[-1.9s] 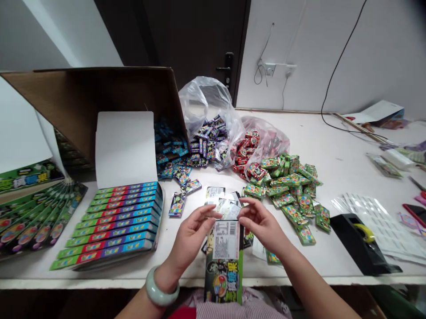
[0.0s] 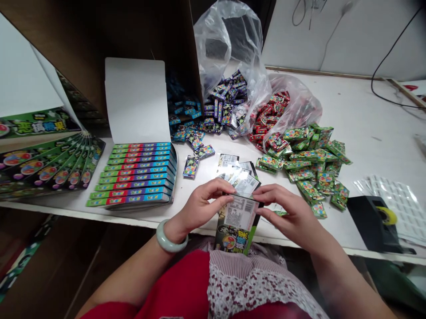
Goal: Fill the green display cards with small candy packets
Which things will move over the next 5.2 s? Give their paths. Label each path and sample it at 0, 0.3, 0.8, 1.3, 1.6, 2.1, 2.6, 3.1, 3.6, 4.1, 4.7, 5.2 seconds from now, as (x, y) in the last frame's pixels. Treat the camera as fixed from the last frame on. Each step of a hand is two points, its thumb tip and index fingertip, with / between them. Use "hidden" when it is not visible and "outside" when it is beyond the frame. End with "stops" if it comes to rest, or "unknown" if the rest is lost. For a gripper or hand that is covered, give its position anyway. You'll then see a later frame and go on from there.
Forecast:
green and black candy card sleeve: (238, 223) (238, 222) (242, 224) (241, 216) (244, 217) (241, 220) (236, 219) (234, 213) (220, 184) (220, 190) (216, 190) (222, 189)
green candy packet: hidden hidden hidden hidden hidden hidden hidden hidden (273, 160) (278, 164) (248, 186) (268, 182)
left hand: (232, 199)/(234, 196) (236, 197)/(239, 195) (232, 207)/(237, 207) (229, 189)/(230, 190) (234, 190)/(236, 189) (237, 195)/(239, 194) (241, 197)/(235, 191) (228, 184)/(226, 179) (202, 181)/(193, 176) (204, 193)/(197, 180) (244, 197)/(241, 181) (220, 206)/(227, 176)
right hand: (259, 208)/(254, 204) (259, 206)/(257, 202) (259, 212)/(260, 211) (283, 189)/(281, 187) (282, 195)/(283, 197) (258, 191)/(261, 195) (240, 187)/(246, 190) (241, 183)/(240, 185) (274, 166)/(275, 161) (282, 167)/(279, 166) (251, 203)/(249, 173) (265, 197)/(270, 170)

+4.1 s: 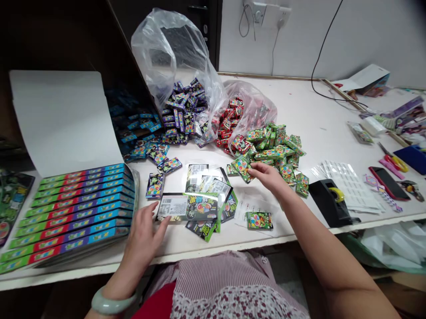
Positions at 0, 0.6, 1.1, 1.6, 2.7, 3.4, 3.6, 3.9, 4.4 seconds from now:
green and black candy card sleeve: (188, 208) (180, 211) (187, 208) (189, 215) (180, 203) (177, 209) (178, 211) (178, 211) (184, 212)
green candy packet: (244, 168) (214, 199) (233, 190) (231, 213) hidden hidden hidden hidden hidden
red candy packet: hidden hidden hidden hidden (222, 136) (225, 174) (232, 182) (223, 188) (223, 198)
left hand: (170, 216)/(160, 203) (211, 211)/(208, 194) (190, 226)/(192, 192) (189, 233)/(193, 196) (180, 220)/(180, 189) (181, 223)/(180, 194) (182, 224)/(181, 196) (182, 225)/(180, 196) (185, 230)/(187, 198)
right hand: (246, 171)/(246, 170) (218, 217)/(212, 185) (232, 206)/(231, 178) (237, 227)/(221, 201) (218, 141)/(215, 143) (234, 169)/(233, 162) (230, 172)/(228, 171) (221, 193)/(221, 177) (228, 208)/(214, 189)

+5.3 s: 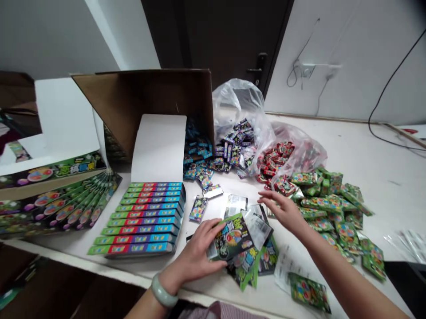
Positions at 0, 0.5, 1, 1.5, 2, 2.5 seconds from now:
green and black candy card sleeve: (225, 241) (219, 239) (215, 236) (222, 242) (232, 243) (235, 246)
purple candy packet: hidden (246, 160) (258, 209) (262, 227) (272, 238) (268, 234)
left hand: (224, 264)/(230, 226) (214, 263)/(219, 223) (215, 253)/(216, 223) (222, 262)/(226, 230) (228, 264)/(234, 229) (230, 268)/(234, 231)
right hand: (260, 202)/(254, 197) (245, 163)/(243, 157) (267, 206)/(266, 201) (263, 242)/(254, 215) (277, 251)/(261, 218) (264, 258)/(253, 222)

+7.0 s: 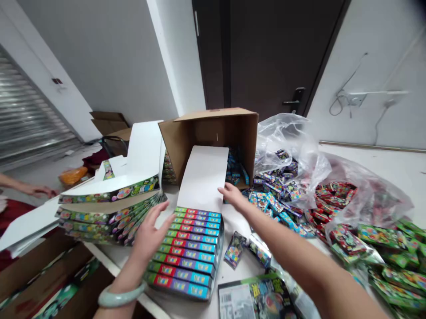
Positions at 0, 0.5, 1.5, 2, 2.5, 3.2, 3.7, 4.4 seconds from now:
large brown cardboard box: (213, 142) (213, 142) (209, 150) (210, 143) (254, 118) (231, 135) (216, 140) (216, 145)
filled candy display box with lid: (186, 244) (186, 240) (173, 237) stops
heap of blue candy packets: (236, 170) (236, 170) (236, 170) (216, 163) (239, 159) (242, 176) (232, 184) (262, 202)
left hand: (175, 216)/(170, 205) (171, 203)/(174, 202) (187, 179)/(184, 180) (186, 182)/(184, 180) (193, 169)/(191, 173) (193, 168)/(190, 166) (192, 179)/(189, 175) (198, 195)/(200, 192)
right hand: (220, 188)/(216, 182) (217, 221)/(210, 213) (208, 102)/(207, 108) (228, 101)/(228, 99) (339, 113)/(334, 107) (268, 89)/(262, 92) (201, 161)/(204, 158) (261, 209)/(252, 202)

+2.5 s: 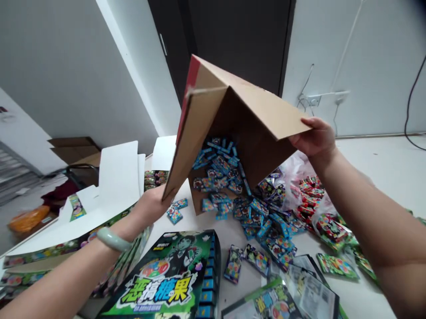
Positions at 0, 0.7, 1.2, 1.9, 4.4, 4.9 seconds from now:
large brown cardboard box: (230, 133) (212, 150) (198, 156) (199, 161) (201, 157) (201, 157)
heap of blue candy packets: (223, 173) (229, 188) (221, 196) (254, 208) (254, 205) (254, 205)
handful of blue candy packets: (176, 210) (176, 210) (176, 210) hidden (149, 194) (199, 209)
left hand: (178, 192)/(176, 195) (178, 188)/(175, 187) (179, 200)/(175, 195) (188, 216)/(189, 212) (152, 192)/(144, 185) unknown
right hand: (299, 121)/(294, 117) (238, 104)/(233, 107) (186, 180)/(189, 176) (253, 218)/(244, 212) (220, 228)/(216, 220) (249, 206)/(241, 200)

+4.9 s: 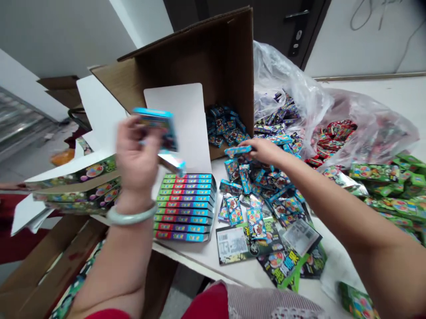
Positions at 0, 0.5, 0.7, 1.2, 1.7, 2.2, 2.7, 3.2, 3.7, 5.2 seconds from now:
green and black candy card sleeve: (246, 241) (246, 241) (256, 238) (257, 249) (240, 250) (233, 293) (236, 252) (281, 254) (291, 253) outside
blue candy packet: hidden hidden hidden hidden (283, 209) (294, 216) (326, 277) (384, 266) (337, 265) hidden
handful of blue candy packets: (192, 154) (254, 174) stops
right hand: (246, 154)/(239, 148) (313, 201)/(305, 195) (294, 247)/(287, 236) (291, 263)/(281, 249) (279, 214)/(293, 201) (293, 215)/(296, 202) (337, 270)/(332, 251) (415, 267)/(403, 251) (339, 259)/(337, 246) (327, 304)/(320, 275)

